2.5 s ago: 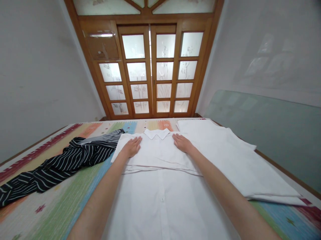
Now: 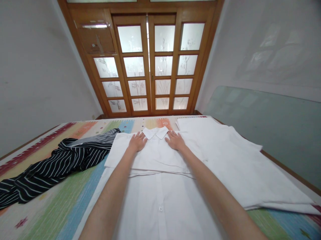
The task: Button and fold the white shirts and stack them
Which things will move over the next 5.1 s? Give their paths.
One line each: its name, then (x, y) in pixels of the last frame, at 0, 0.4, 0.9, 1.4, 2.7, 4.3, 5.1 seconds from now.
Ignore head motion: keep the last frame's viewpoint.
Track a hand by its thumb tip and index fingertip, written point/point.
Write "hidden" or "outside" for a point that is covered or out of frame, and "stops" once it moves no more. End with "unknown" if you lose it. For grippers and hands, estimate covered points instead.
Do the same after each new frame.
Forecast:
left hand: (146, 139)/(146, 134) (143, 139)/(142, 134) (140, 142)/(138, 137) (151, 153)/(150, 144) (129, 183)/(129, 168) outside/(114, 225) outside
right hand: (166, 138)/(167, 132) (166, 137)/(173, 132) (170, 140)/(169, 136) (153, 153)/(154, 145) (183, 180)/(181, 163) outside/(218, 218) outside

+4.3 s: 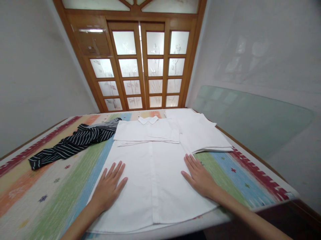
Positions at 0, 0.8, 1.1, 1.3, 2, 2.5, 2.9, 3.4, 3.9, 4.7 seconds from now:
white collared button-up shirt: (151, 164) (151, 164) (152, 164) (153, 167) (151, 152) (148, 141) (149, 145) (149, 148) (148, 146) (148, 145)
left hand: (124, 180)/(124, 165) (99, 201)/(103, 194) (79, 217)/(89, 204) unknown
right hand: (182, 173)/(183, 158) (209, 188)/(200, 178) (228, 199)/(220, 195) (232, 185)/(232, 184) (209, 133)/(211, 135) (181, 110)/(181, 113) (173, 118)/(173, 119) (171, 121)/(171, 123) stops

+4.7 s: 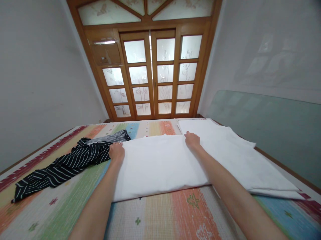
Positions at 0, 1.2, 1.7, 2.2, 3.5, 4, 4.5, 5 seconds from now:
left hand: (120, 145)/(122, 147) (153, 150)/(152, 146) (137, 153)/(134, 147) (130, 157)/(128, 151) (141, 167)/(139, 158) (175, 191)/(173, 179) (186, 185)/(185, 181) (190, 199)/(187, 195)
right hand: (186, 135)/(186, 136) (158, 150)/(159, 144) (176, 148)/(178, 142) (182, 149)/(187, 142) (185, 188)/(183, 170) (197, 187)/(187, 180) (203, 178)/(198, 178) (213, 195)/(207, 197)

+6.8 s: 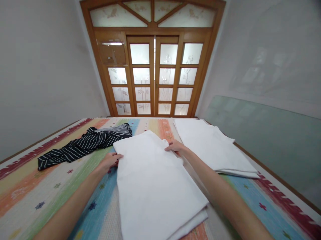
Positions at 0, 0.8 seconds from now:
right hand: (166, 151)/(167, 149) (177, 152)/(173, 151)

